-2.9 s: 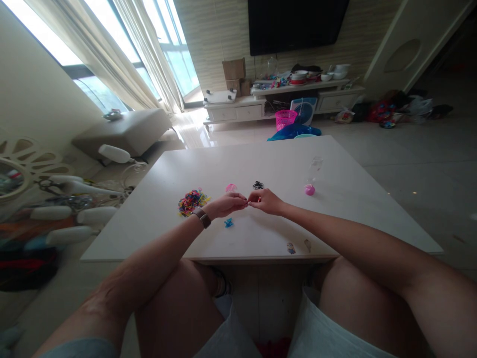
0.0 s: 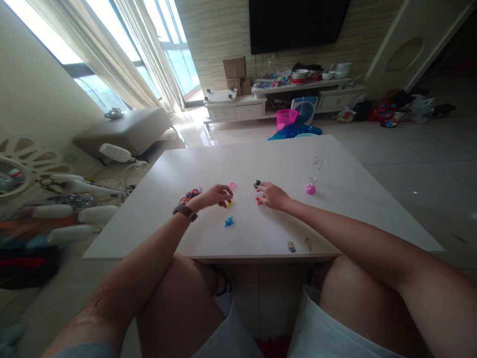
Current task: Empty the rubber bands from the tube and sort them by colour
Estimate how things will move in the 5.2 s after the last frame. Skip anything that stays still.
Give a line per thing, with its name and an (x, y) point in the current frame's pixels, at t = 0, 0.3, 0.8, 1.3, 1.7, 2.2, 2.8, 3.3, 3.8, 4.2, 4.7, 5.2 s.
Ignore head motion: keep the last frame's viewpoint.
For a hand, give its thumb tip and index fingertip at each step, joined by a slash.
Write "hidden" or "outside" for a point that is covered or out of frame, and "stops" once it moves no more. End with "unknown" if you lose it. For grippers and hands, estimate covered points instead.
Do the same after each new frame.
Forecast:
left hand: (235, 199)/(231, 198) (211, 187)/(209, 187) (204, 204)/(203, 201) (201, 200)/(201, 200) (201, 200)/(202, 199) (200, 202)/(203, 200) (200, 200)/(201, 200) (201, 198)/(201, 199) (200, 200)/(200, 201) (202, 202)/(202, 203) (210, 203)/(206, 201) (208, 203)/(204, 202)
right hand: (260, 197)/(255, 194) (263, 195)/(259, 187) (264, 197)/(260, 194) (264, 198)/(261, 197) (265, 199)/(262, 198) (265, 199)/(262, 199) (265, 199)/(262, 199) (262, 199)/(260, 200) (261, 200)/(259, 201) (261, 200)/(259, 201) (275, 188)/(271, 188) (299, 191)/(295, 192)

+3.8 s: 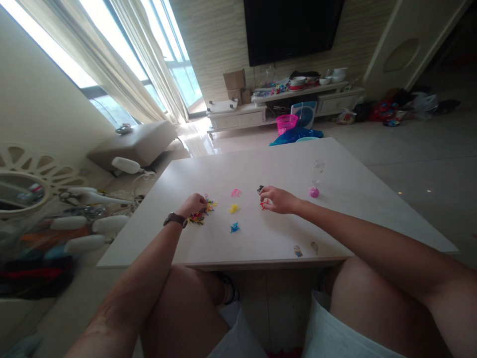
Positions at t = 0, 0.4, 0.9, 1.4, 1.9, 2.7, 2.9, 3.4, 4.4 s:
left hand: (206, 207)/(206, 208) (208, 209)/(208, 210) (216, 209)/(211, 208) (213, 209)/(210, 209) (209, 212)/(209, 211) (211, 202)/(213, 205) (224, 195)/(226, 197) (246, 206)/(249, 209) (232, 205)/(231, 204)
right hand: (265, 205)/(263, 206) (265, 204)/(263, 206) (278, 192)/(274, 192) (301, 195)/(297, 196) (305, 205)/(303, 206) (269, 222)/(266, 223) (269, 224)/(260, 220) (261, 220)/(250, 203) (270, 210)/(264, 205)

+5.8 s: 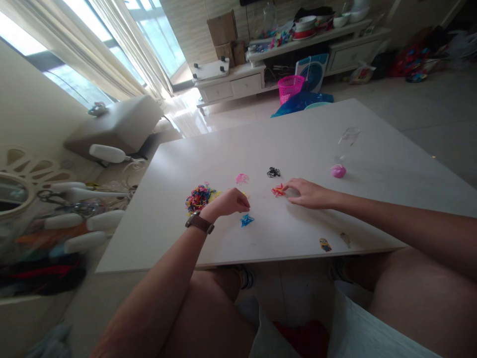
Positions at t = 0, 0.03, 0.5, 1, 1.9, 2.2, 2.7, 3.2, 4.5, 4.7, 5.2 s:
left hand: (247, 211)/(248, 210) (247, 210)/(248, 210) (243, 199)/(242, 204) (243, 197)/(242, 203) (259, 197)/(260, 190) (265, 198)/(263, 199) (239, 195)/(239, 195) (217, 190)/(218, 188) (214, 203)/(215, 200) stops
right hand: (288, 199)/(281, 193) (288, 200)/(281, 194) (288, 201)/(279, 194) (287, 203)/(278, 195) (279, 213)/(265, 200) (279, 215)/(264, 201) (281, 211)/(269, 203) (283, 209)/(272, 203) (286, 200)/(279, 187) stops

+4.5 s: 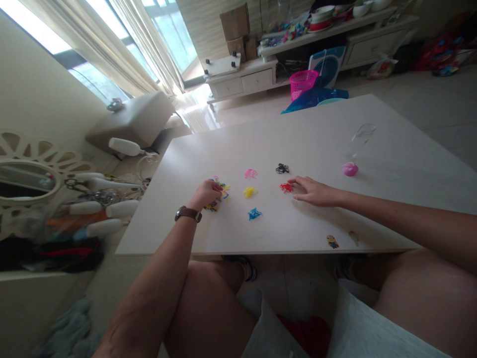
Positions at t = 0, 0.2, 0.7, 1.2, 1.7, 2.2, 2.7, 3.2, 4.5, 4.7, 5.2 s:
blue rubber band: hidden hidden hidden hidden hidden hidden (241, 201) (256, 208) hidden hidden hidden
left hand: (222, 196)/(223, 193) (223, 197)/(225, 194) (224, 196)/(224, 192) (226, 195)/(227, 193) (228, 197)/(229, 196) (228, 191)/(227, 192) (242, 199)/(242, 200) (253, 209)/(257, 207) (274, 201)/(275, 201) (274, 201)/(274, 200) (265, 191)/(259, 188)
right hand: (294, 196)/(287, 183) (294, 196)/(287, 184) (294, 197)/(287, 185) (294, 197)/(286, 187) (294, 199)/(285, 191) (294, 198)/(285, 190) (294, 196)/(286, 188) (292, 196)/(285, 189) (288, 218)/(268, 207) stops

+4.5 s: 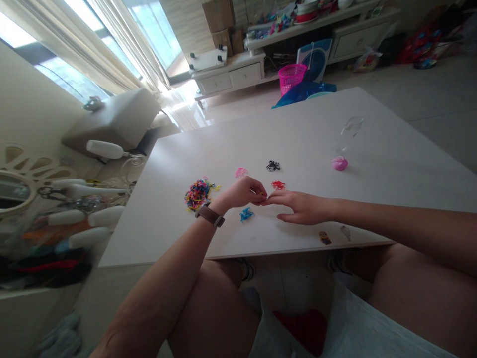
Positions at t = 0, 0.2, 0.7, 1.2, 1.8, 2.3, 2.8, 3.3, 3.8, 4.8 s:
red rubber band: (265, 201) (265, 201) (265, 197) (272, 189) hidden hidden hidden hidden hidden hidden
left hand: (265, 200)/(266, 200) (266, 200)/(265, 199) (256, 191)/(250, 188) (238, 191)/(237, 192) (211, 185)/(210, 182) (205, 196)/(205, 191) (207, 195)/(210, 193) (207, 185)/(208, 185) (211, 188)/(213, 185) (216, 188)/(217, 183)
right hand: (280, 217)/(259, 207) (280, 217)/(259, 207) (280, 214)/(263, 206) (282, 203)/(269, 195) (286, 195)/(277, 189) (284, 192)/(279, 189) (285, 191)/(279, 190) (285, 190)/(278, 190) (285, 192)/(278, 192) (286, 195)/(280, 196)

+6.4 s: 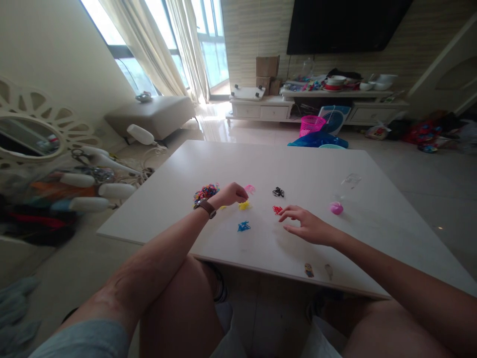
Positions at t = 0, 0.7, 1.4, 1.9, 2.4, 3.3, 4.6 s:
left hand: (245, 202)/(247, 201) (264, 214)/(267, 206) (265, 219)/(267, 213) (271, 215)/(267, 214) (256, 216)/(254, 213) (256, 220)/(258, 216) (260, 216)/(257, 214)
right hand: (285, 226)/(279, 225) (276, 230)/(262, 216) (274, 233)/(260, 222) (275, 230)/(262, 222) (275, 229)/(264, 221) (275, 230)/(266, 226) (276, 231)/(276, 227)

